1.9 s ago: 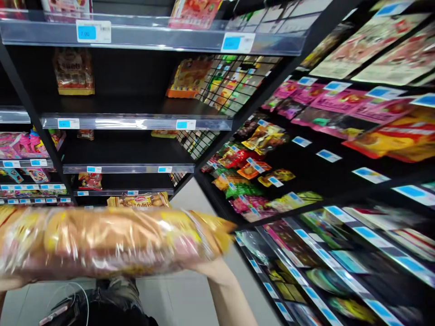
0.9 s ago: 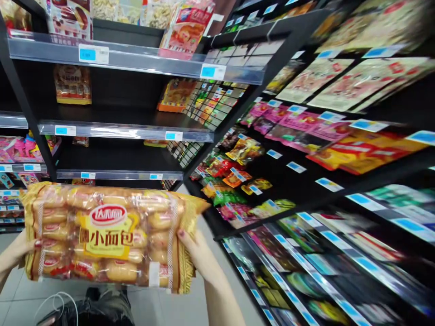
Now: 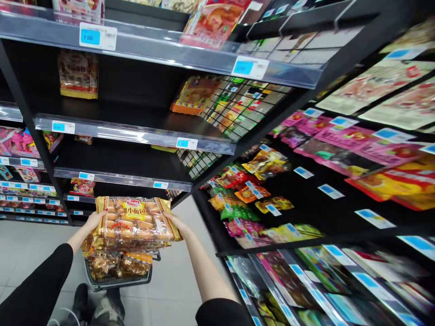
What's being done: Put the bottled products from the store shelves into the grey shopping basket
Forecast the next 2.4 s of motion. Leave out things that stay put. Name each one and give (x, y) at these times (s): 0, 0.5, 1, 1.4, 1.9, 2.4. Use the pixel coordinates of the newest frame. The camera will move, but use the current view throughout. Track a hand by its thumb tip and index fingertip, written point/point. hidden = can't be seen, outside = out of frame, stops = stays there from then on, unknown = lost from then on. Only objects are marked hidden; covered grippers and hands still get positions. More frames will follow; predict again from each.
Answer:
pack of mini French bread: (133, 223) (135, 225) (136, 226) (136, 227) (141, 231) (149, 228)
left hand: (106, 210)/(106, 212) (105, 219)/(104, 221) (105, 216)/(105, 219) (106, 218)/(104, 220) (110, 222)/(107, 224) (120, 225)/(116, 228)
right hand: (161, 212)/(159, 214) (162, 217)/(160, 217) (165, 222)/(162, 221) (165, 222)/(161, 221) (168, 224)/(165, 228) (177, 228)/(179, 234)

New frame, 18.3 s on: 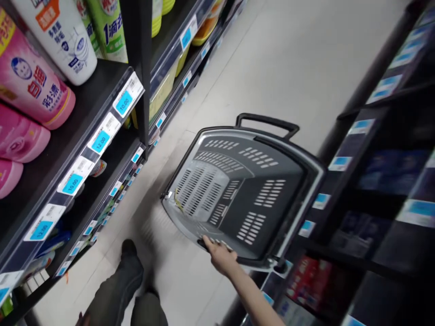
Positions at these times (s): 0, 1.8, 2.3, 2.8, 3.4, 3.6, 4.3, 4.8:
grey shopping basket: (238, 195) (228, 202) (233, 205) (228, 210) stops
green glass bottle with green cap: hidden hidden (97, 276) outside outside outside outside outside
right hand: (218, 254)/(203, 237) (196, 251)/(196, 245) (193, 253)/(195, 240) outside/(144, 302) (178, 325)/outside (174, 319)/(146, 325) outside outside/(157, 311)

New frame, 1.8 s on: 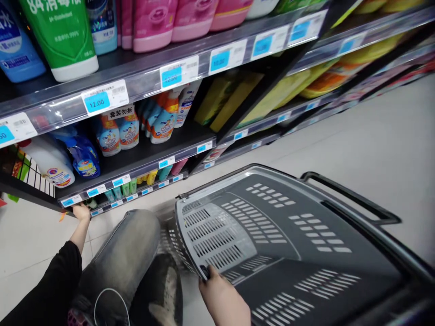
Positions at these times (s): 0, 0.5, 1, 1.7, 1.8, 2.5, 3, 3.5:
grey shopping basket: (279, 249) (290, 255) (278, 259) stops
green glass bottle with green cap: hidden (81, 222) (156, 286) (225, 322) (210, 306) (221, 292) (224, 300) hidden
left hand: (84, 198)/(80, 197) (82, 218)/(78, 216) (98, 191)/(102, 182) (174, 198)/(186, 194) (181, 198)/(192, 200) (193, 197)/(198, 196) (197, 202)/(209, 202) outside/(356, 320)
right hand: (206, 276)/(205, 273) (202, 275)/(211, 264) (172, 305)/(169, 252) (225, 301)/(174, 311) (215, 292)/(157, 279) (243, 313)/(181, 293) (232, 325)/(173, 279) unknown

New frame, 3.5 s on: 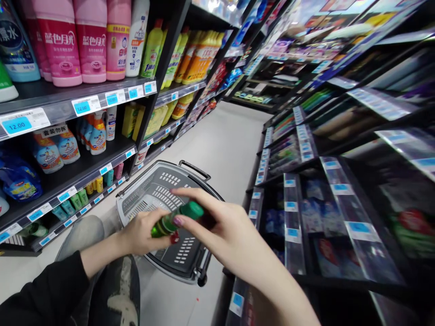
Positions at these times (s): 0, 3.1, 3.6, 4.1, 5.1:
green glass bottle with green cap: (173, 222) (145, 228) hidden hidden hidden
green glass bottle with green cap: hidden hidden (105, 210) (112, 237) (116, 239)
right hand: (180, 209)/(175, 197) (141, 204)/(140, 205) (142, 230)/(144, 208) (146, 273)/(157, 256) (150, 271)/(158, 272)

